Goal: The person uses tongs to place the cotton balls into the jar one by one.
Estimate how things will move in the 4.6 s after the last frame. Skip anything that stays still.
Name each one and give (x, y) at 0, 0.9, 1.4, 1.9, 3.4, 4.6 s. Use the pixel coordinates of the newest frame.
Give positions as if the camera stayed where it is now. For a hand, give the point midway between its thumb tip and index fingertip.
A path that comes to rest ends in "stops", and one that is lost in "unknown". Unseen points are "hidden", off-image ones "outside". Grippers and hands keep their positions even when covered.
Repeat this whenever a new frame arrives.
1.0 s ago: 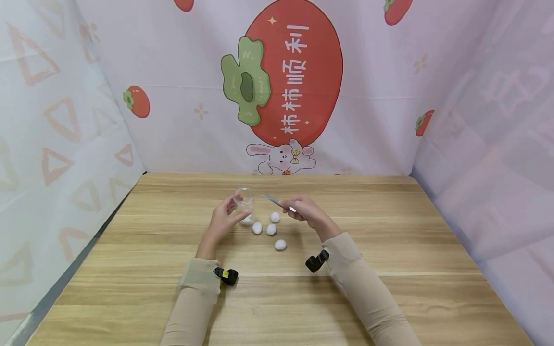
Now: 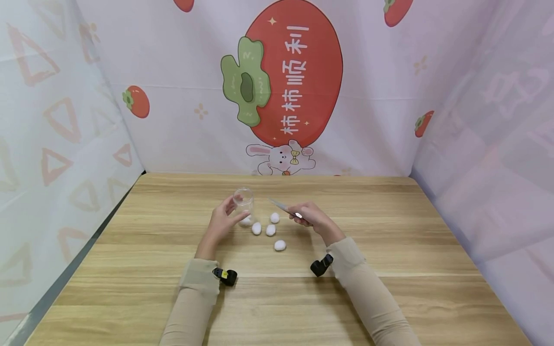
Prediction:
metal tweezers: (287, 210) (291, 216) (292, 220) (292, 223) (288, 224) (290, 218)
right hand: (288, 216) (296, 222) (298, 226) (297, 228) (292, 229) (295, 224)

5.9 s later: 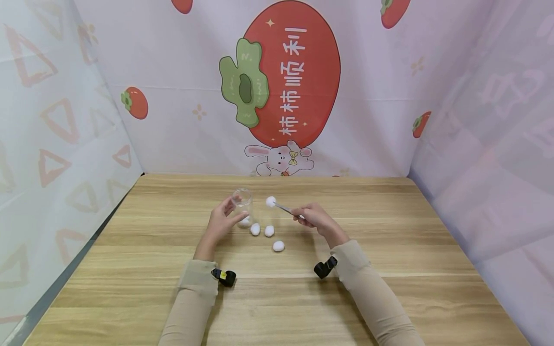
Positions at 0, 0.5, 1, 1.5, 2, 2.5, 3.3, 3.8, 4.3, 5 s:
metal tweezers: (288, 210) (286, 207) (283, 204) (279, 203) (276, 202) (270, 203) (264, 203) stops
white cotton ball: (271, 201) (268, 198) (266, 194) (261, 193) (257, 193) (252, 193) (245, 193) (244, 193) hidden hidden
right hand: (293, 217) (291, 215) (288, 211) (284, 210) (281, 209) (275, 209) (268, 209) stops

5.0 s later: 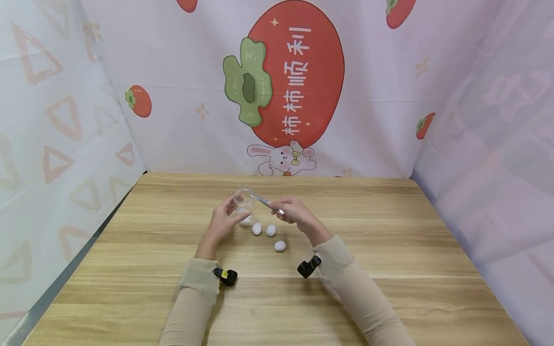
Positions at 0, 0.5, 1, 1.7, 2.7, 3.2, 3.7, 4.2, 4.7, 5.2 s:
metal tweezers: (267, 204) (269, 208) (272, 213) (273, 221) (272, 228) stops
right hand: (270, 211) (273, 215) (276, 221) (278, 229) (279, 237) (281, 238) (282, 240) (278, 240) (274, 239) (274, 238)

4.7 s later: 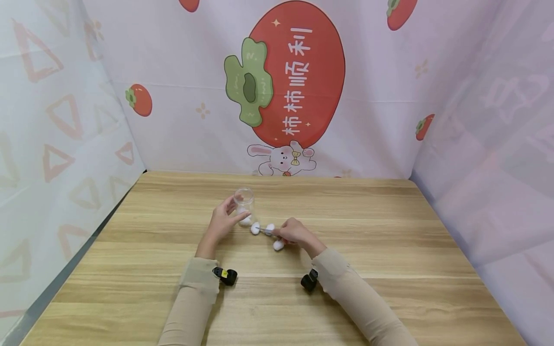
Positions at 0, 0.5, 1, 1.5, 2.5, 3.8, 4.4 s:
metal tweezers: (270, 232) (270, 231) (270, 231) (270, 229) (274, 223) (273, 210) (271, 205)
white cotton ball: (255, 228) (254, 228) (254, 226) (255, 225) (259, 217) (258, 203) (255, 198)
right hand: (275, 239) (274, 238) (275, 237) (275, 237) (280, 232) (280, 219) (277, 214)

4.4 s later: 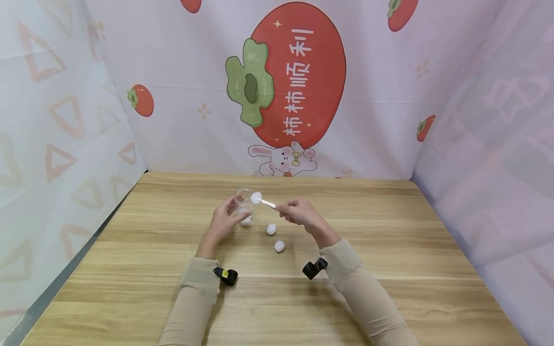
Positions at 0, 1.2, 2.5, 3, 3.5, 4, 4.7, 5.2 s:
metal tweezers: (272, 206) (266, 200) (264, 200) (263, 199) (263, 198) (266, 199) (272, 203) (276, 205)
white cotton ball: (256, 198) (250, 192) (247, 192) (247, 192) (250, 214) stops
right hand: (278, 214) (271, 208) (268, 208) (267, 208) (269, 207) (272, 209) (277, 212) (281, 214)

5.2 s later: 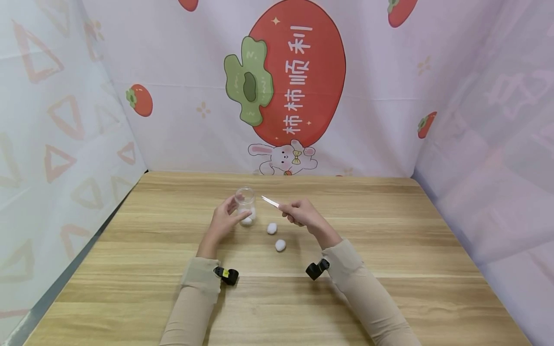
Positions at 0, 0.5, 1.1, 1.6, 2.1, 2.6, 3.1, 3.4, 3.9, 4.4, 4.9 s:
metal tweezers: (276, 205) (279, 209) (283, 214) (285, 216) (288, 220) (289, 223) (290, 226) (290, 228) (290, 230) (290, 233) (287, 234)
right hand: (281, 214) (284, 219) (287, 222) (290, 225) (292, 228) (293, 229) (294, 233) (295, 235) (296, 237) (294, 240) (291, 240)

